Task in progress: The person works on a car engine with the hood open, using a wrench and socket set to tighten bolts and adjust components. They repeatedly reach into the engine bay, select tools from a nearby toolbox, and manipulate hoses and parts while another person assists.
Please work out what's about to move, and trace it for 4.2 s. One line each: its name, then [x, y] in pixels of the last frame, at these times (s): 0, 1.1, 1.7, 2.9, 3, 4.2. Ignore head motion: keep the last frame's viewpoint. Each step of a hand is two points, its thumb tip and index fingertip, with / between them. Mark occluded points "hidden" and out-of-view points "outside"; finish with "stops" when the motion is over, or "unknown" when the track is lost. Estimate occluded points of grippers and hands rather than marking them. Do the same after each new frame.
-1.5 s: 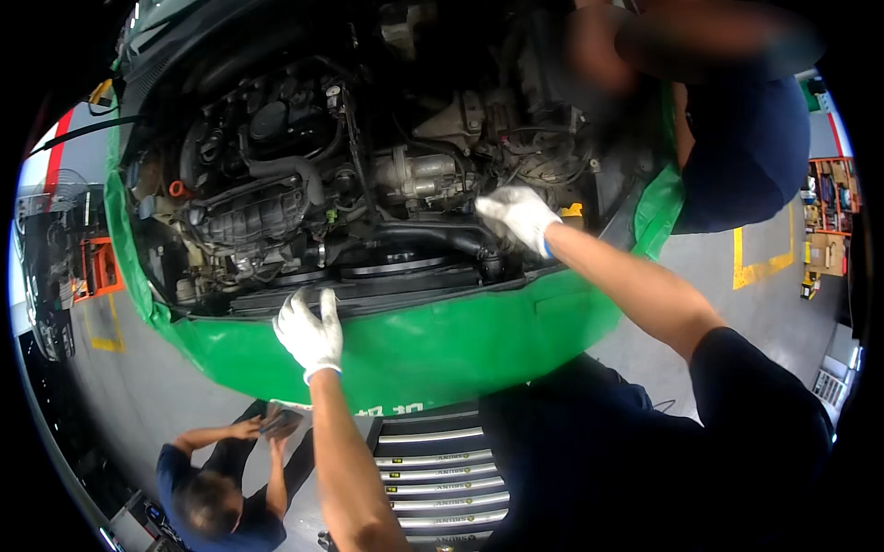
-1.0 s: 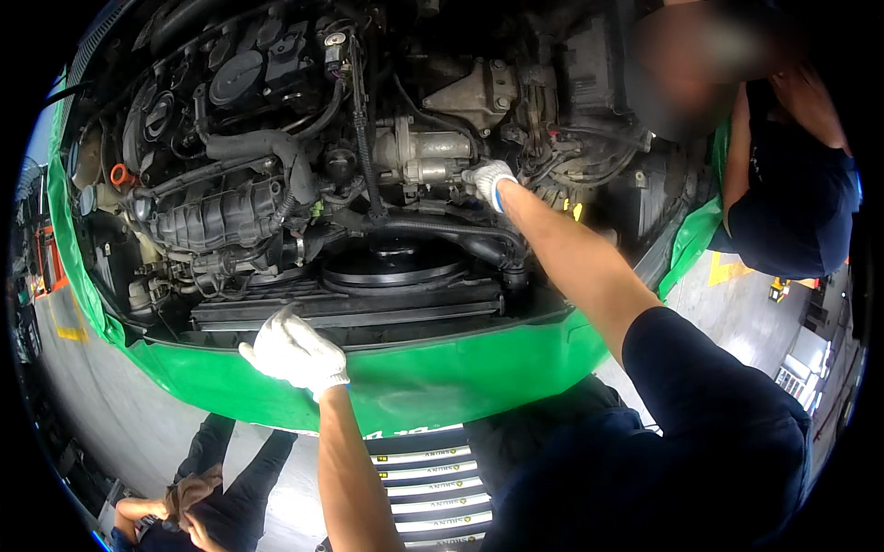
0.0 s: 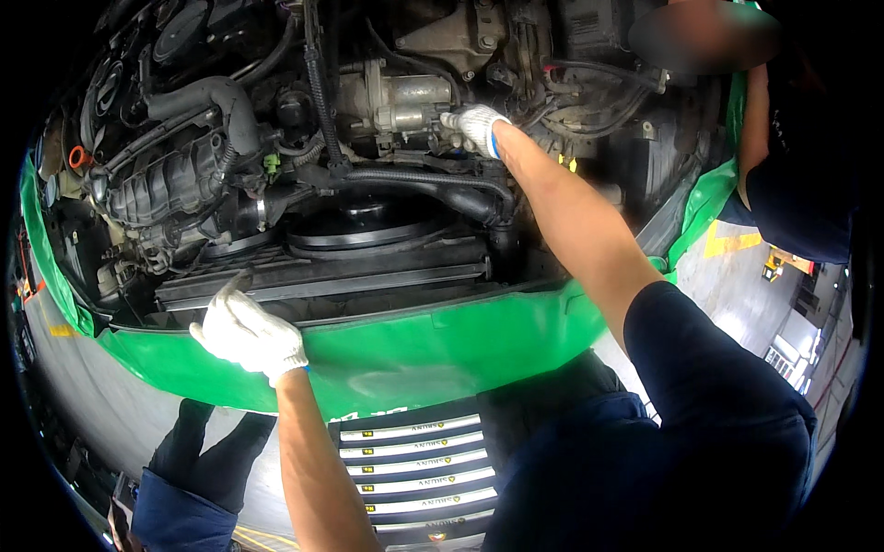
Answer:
black battery cable with terminal: [532, 117] [532, 117] [532, 117] [532, 117] [532, 117] [546, 94]
left hand: [237, 293]/[239, 277] [230, 299]/[239, 283] [233, 299]/[238, 285] [233, 297]/[240, 280] [231, 296]/[239, 279] [242, 276]/[243, 269]
right hand: [439, 117]/[441, 133] [435, 126]/[435, 140] [437, 132]/[436, 144] [453, 124]/[445, 131] [452, 123]/[450, 131] [505, 108]/[525, 105]

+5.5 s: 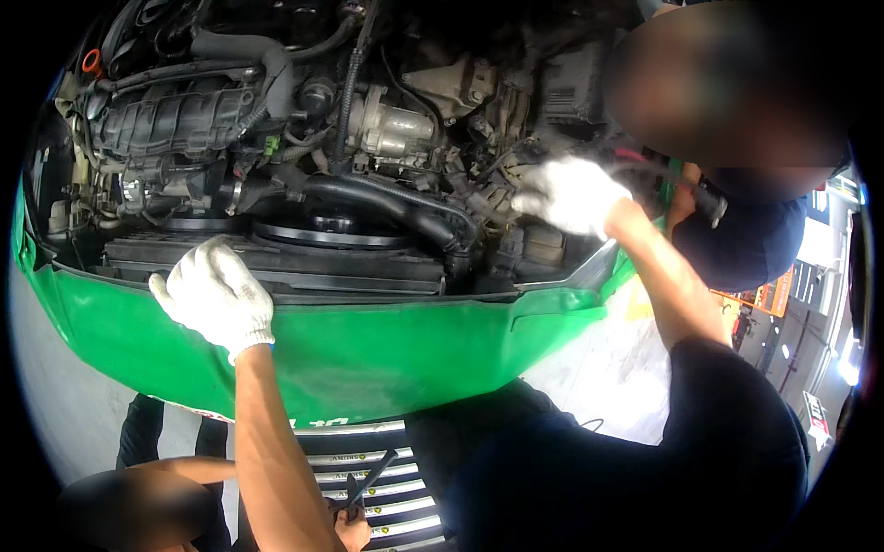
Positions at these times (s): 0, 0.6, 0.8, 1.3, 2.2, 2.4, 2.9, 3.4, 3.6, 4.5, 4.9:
black battery cable with terminal: [564, 179] [602, 267] [565, 270] [608, 370] [575, 345] [575, 345] hidden hidden hidden hidden hidden
left hand: [216, 248]/[219, 243] [207, 251]/[210, 246] [209, 248]/[210, 245] [205, 247]/[206, 244] [206, 253]/[204, 248] [208, 253]/[209, 244] [208, 263]/[213, 249] [209, 269]/[209, 254] [218, 266]/[210, 253] [202, 273]/[201, 259] [197, 275]/[197, 261]
right hand: [518, 203]/[535, 200] [583, 285]/[582, 253] [587, 304]/[585, 268] [635, 367]/[635, 359] [530, 254]/[527, 243] [448, 191]/[439, 184] [432, 184]/[433, 181] [406, 204]/[396, 190] [405, 202]/[399, 200] [389, 197]/[382, 185] [395, 188]/[397, 183]

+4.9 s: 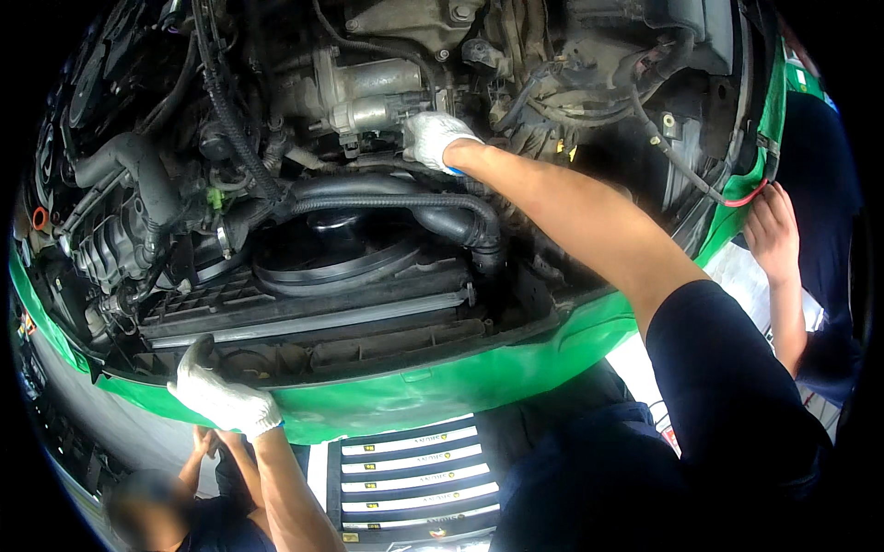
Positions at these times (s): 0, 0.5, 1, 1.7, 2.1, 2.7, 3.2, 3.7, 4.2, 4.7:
gray wiring harness connector: [412, 138] [413, 150] [478, 179] stops
left hand: [201, 365]/[201, 340] [203, 362]/[203, 337] [205, 358]/[205, 334] [383, 167]/[367, 147] [396, 162]/[347, 154] [386, 176]/[354, 164] [387, 171]/[353, 154] [384, 168]/[357, 155] [368, 167]/[371, 164] [352, 180]/[359, 179]
right hand: [408, 149]/[412, 140] [414, 169]/[417, 159] [555, 247]/[569, 225] [562, 254]/[585, 252] [562, 261]/[587, 255] [565, 264]/[584, 249] [561, 262]/[589, 257] [561, 262]/[587, 258] [562, 261]/[589, 255] [562, 269]/[587, 259]

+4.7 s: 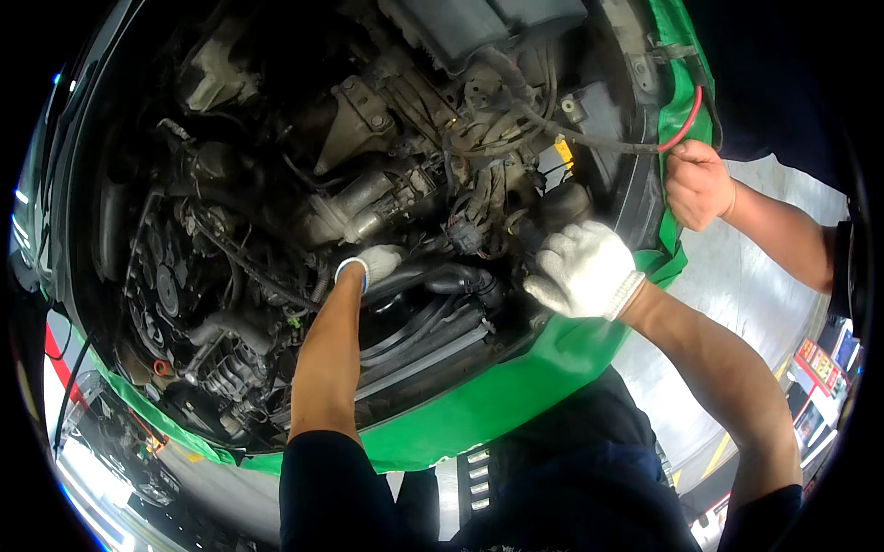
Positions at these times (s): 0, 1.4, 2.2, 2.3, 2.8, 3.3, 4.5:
left hand: [392, 262]/[399, 257] [359, 243]/[353, 240] [355, 241]/[364, 240] [361, 235]/[369, 232] [364, 226]/[371, 226] [360, 227]/[366, 226] [381, 233]/[358, 255]

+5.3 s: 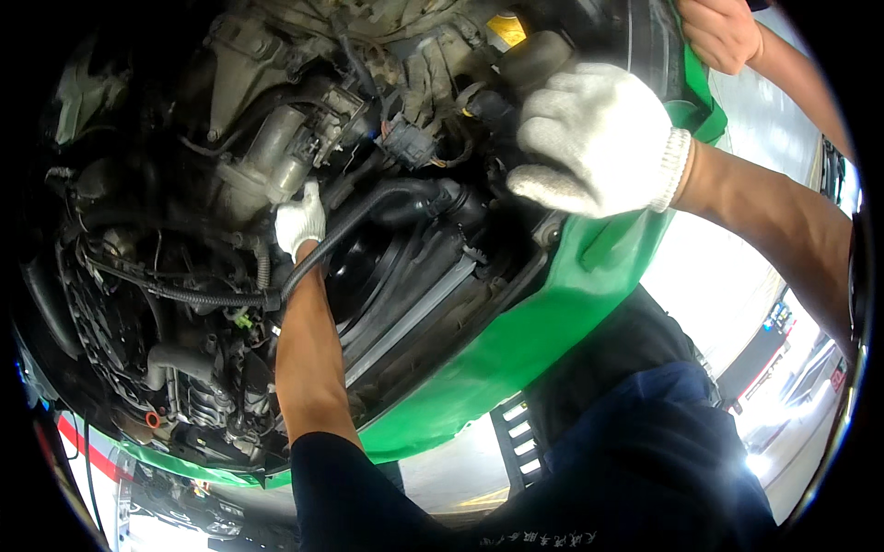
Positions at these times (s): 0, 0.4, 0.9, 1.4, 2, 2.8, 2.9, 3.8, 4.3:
left hand: [313, 178]/[302, 209] [312, 177]/[304, 209] [312, 181]/[300, 212] [309, 174]/[300, 204] [318, 183]/[304, 211] [321, 194]/[312, 199] [320, 199]/[309, 200] [318, 187]/[311, 210] [324, 209]/[309, 207]

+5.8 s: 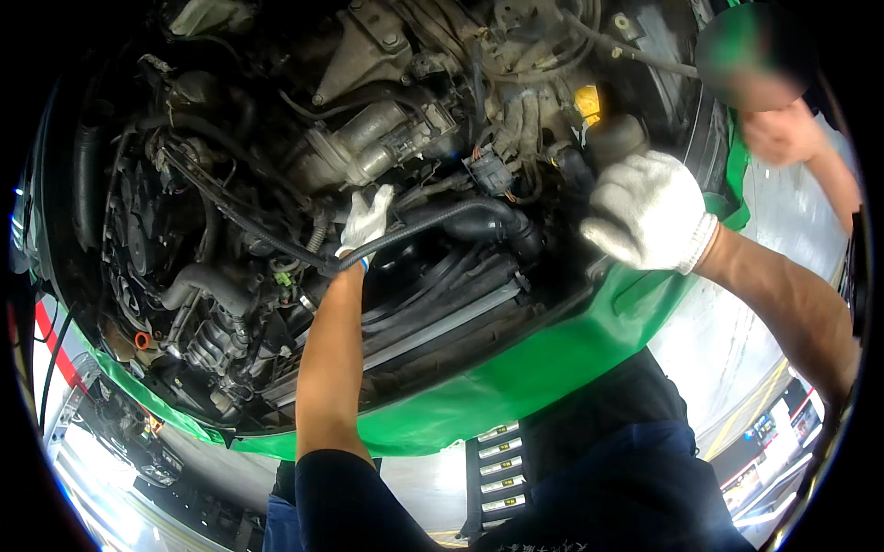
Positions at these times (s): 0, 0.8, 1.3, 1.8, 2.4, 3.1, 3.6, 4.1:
left hand: [387, 189]/[354, 196] [396, 241]/[368, 212] [307, 368]/[313, 362] [278, 361]/[290, 354] [287, 367]/[298, 366] [285, 372]/[291, 366] [282, 366]/[289, 360] [278, 363]/[291, 363]
right hand: [587, 229]/[619, 209] [590, 225]/[614, 205] [592, 221]/[618, 205] [495, 165]/[441, 147] [439, 189]/[418, 162] [397, 219]/[402, 173] [392, 199]/[389, 182] [384, 189]/[396, 169]

